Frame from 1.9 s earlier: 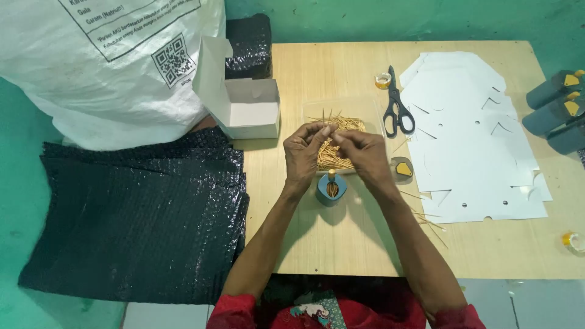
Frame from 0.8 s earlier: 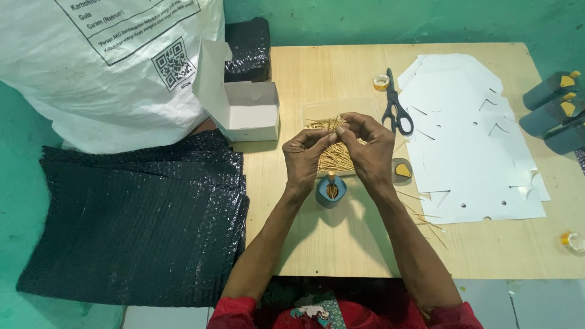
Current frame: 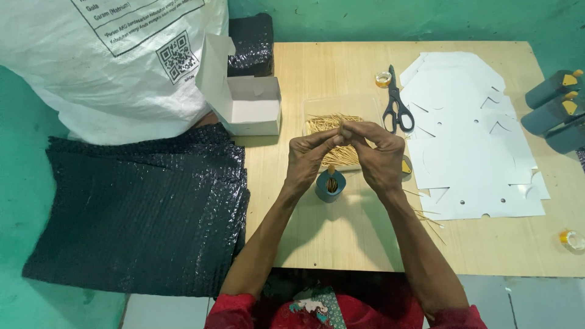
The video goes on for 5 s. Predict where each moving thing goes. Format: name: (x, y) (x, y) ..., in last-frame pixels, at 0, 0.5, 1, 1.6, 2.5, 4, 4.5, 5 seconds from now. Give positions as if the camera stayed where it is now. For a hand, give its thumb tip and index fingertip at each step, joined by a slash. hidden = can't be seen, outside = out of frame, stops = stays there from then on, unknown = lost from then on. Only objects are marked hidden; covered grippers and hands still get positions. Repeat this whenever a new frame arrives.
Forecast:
small bunch of toothpicks: (342, 128) (348, 153) (333, 178) hidden hidden hidden hidden hidden
left hand: (344, 136)/(344, 126) (346, 160)/(350, 153) (328, 165)/(328, 158) (339, 163)/(327, 160) (337, 151)/(339, 145) (342, 143)/(341, 143) (339, 135)/(343, 134) (343, 138)/(346, 137)
right hand: (342, 131)/(344, 121) (349, 149)/(352, 143) (339, 174)/(339, 167) (336, 180)/(331, 170) (357, 152)/(349, 150) (345, 127)/(353, 135) (354, 126)/(354, 119) (347, 129)/(351, 126)

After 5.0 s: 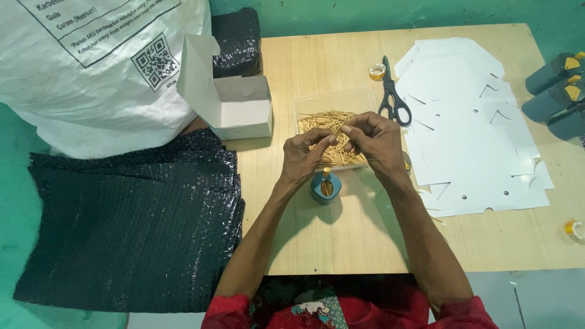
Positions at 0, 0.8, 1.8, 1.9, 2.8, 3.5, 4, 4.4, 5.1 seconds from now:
small bunch of toothpicks: (341, 133) (340, 132) (332, 131) (332, 132) (322, 121) (318, 120) (337, 128) (333, 129) (328, 120)
left hand: (336, 138)/(340, 137) (335, 134)/(337, 134) (334, 130)/(331, 126) (334, 131)/(332, 124) (327, 127)/(330, 123) (326, 126)/(327, 124) (335, 133)/(339, 129) (334, 132)/(337, 128) (329, 127)/(332, 123)
right hand: (341, 128)/(345, 125) (344, 128)/(345, 124) (333, 136)/(330, 131) (338, 134)/(335, 128) (347, 137)/(344, 137) (351, 131)/(342, 119) (339, 126)/(338, 118) (345, 116)/(344, 104) (339, 117)/(338, 112)

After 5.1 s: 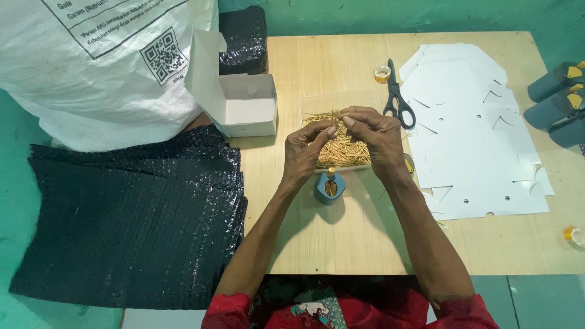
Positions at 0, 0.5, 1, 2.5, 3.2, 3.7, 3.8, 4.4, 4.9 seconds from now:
small bunch of toothpicks: (334, 122) (336, 128) (332, 120) (330, 123) (337, 126) (340, 127) (341, 126) (339, 126) (347, 136)
left hand: (335, 129)/(337, 125) (344, 135)/(342, 128) (335, 130)/(333, 123) (336, 129)/(333, 124) (343, 134)/(340, 129) (344, 136)/(341, 131) (344, 135)/(341, 130) (343, 135)/(340, 130) (346, 137)/(350, 129)
right hand: (345, 119)/(344, 114) (340, 122)/(338, 118) (347, 143)/(347, 146) (334, 144)/(330, 135) (338, 127)/(338, 124) (343, 124)/(345, 118) (344, 123)/(346, 118) (343, 122)/(345, 119) (348, 129)/(351, 118)

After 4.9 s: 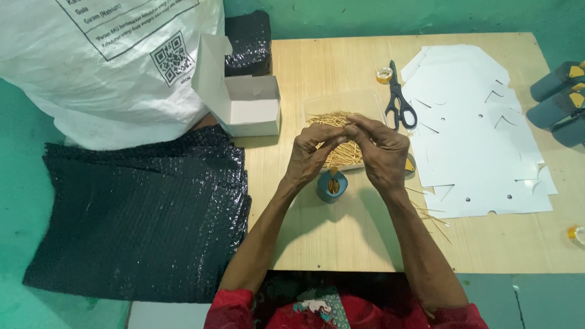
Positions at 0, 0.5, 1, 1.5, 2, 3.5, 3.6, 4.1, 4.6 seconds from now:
small bunch of toothpicks: (347, 133) (336, 180) (334, 184) hidden hidden hidden hidden hidden hidden
left hand: (347, 135)/(350, 127) (337, 178)/(334, 163) (308, 120)/(333, 126) (328, 138)/(337, 149) (344, 144)/(343, 152) (333, 126)/(334, 118) (336, 127)/(337, 118) (336, 128)/(345, 114) (334, 130)/(334, 128)
right hand: (348, 127)/(351, 115) (340, 172)/(341, 168) (338, 177)/(336, 172) (339, 179)/(335, 179) (332, 185)/(334, 183) (355, 127)/(351, 124) (358, 123)/(355, 121) (351, 129)/(348, 130) (353, 124)/(351, 120)

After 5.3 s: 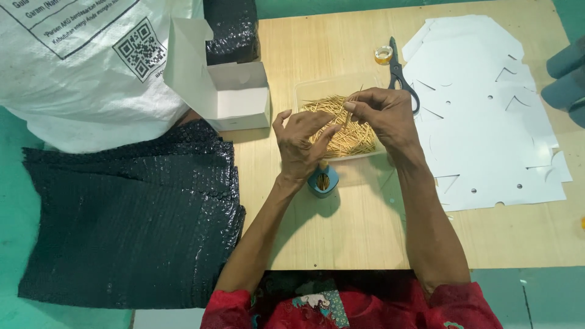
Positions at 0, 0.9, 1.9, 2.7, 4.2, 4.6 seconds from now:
small bunch of toothpicks: (347, 119) (340, 113) (322, 102) (336, 110) (326, 102) (330, 104)
left hand: (340, 127)/(335, 116) (335, 123)/(334, 120) (325, 114)/(325, 111) (332, 121)/(331, 116) (322, 113)/(321, 107) (328, 117)/(328, 108)
right hand: (344, 105)/(345, 101) (346, 102)/(343, 99) (346, 122)/(339, 120) (344, 100)/(344, 97) (327, 114)/(330, 110) (328, 114)/(330, 107)

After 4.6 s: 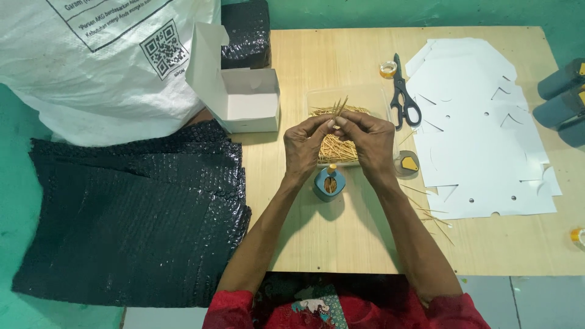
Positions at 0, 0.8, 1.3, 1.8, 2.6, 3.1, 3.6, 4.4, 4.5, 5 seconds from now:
small bunch of toothpicks: (338, 110) (335, 111) (346, 110) (347, 127) (328, 178) hidden hidden hidden hidden hidden
left hand: (336, 122)/(336, 113) (342, 121)/(345, 114) (345, 127)/(346, 116) (347, 135)/(349, 126) (336, 126)/(350, 129) (333, 122)/(354, 136) (343, 141)/(349, 138) (309, 123)/(330, 120) (312, 120)/(333, 119) (334, 113)/(340, 112)
right hand: (337, 119)/(338, 113) (328, 139)/(342, 106) (338, 117)/(343, 102) (347, 122)/(349, 113) (326, 182)/(322, 178) (335, 185)/(329, 182) (327, 192)/(328, 188) (346, 144)/(341, 143) (347, 145)/(344, 143) (352, 137)/(348, 134)

